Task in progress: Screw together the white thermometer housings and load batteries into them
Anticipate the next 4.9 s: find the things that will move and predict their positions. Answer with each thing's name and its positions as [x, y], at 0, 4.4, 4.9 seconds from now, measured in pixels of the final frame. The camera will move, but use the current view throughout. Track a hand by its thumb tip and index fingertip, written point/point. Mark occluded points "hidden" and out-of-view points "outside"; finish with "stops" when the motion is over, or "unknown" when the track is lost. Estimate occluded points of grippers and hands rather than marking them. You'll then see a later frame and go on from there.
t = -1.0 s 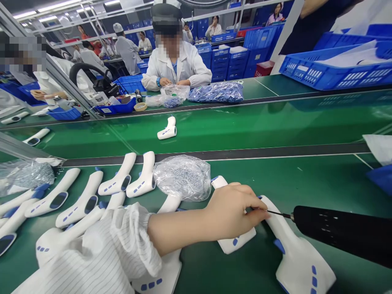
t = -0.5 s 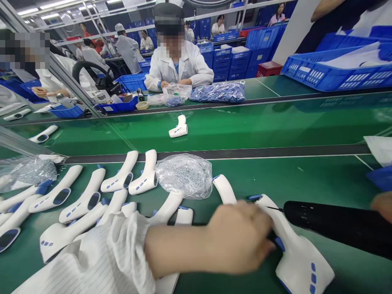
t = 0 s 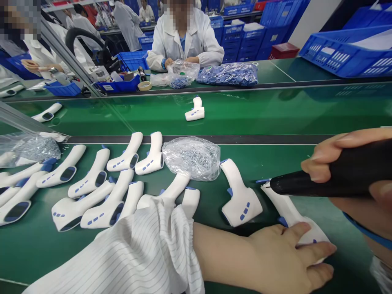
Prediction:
white thermometer housing: [301, 229] [280, 218] [280, 218]
left hand: outside/[331, 265] [326, 236]/[284, 216] [343, 260]/[279, 214]

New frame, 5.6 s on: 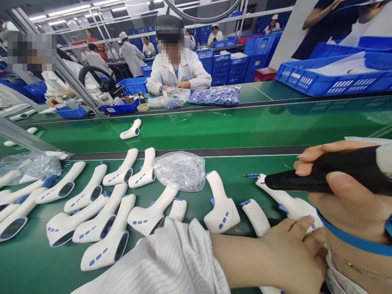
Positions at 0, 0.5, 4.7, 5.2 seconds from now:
black electric screwdriver: [334, 173] [313, 157] hidden hidden
white thermometer housing: [295, 207] [293, 205] [308, 199] [308, 199]
left hand: outside/[326, 246] outside/[326, 251] [258, 216]/[261, 215] [260, 218]/[262, 218]
right hand: [322, 170]/[328, 152] [281, 163]/[286, 150] unknown

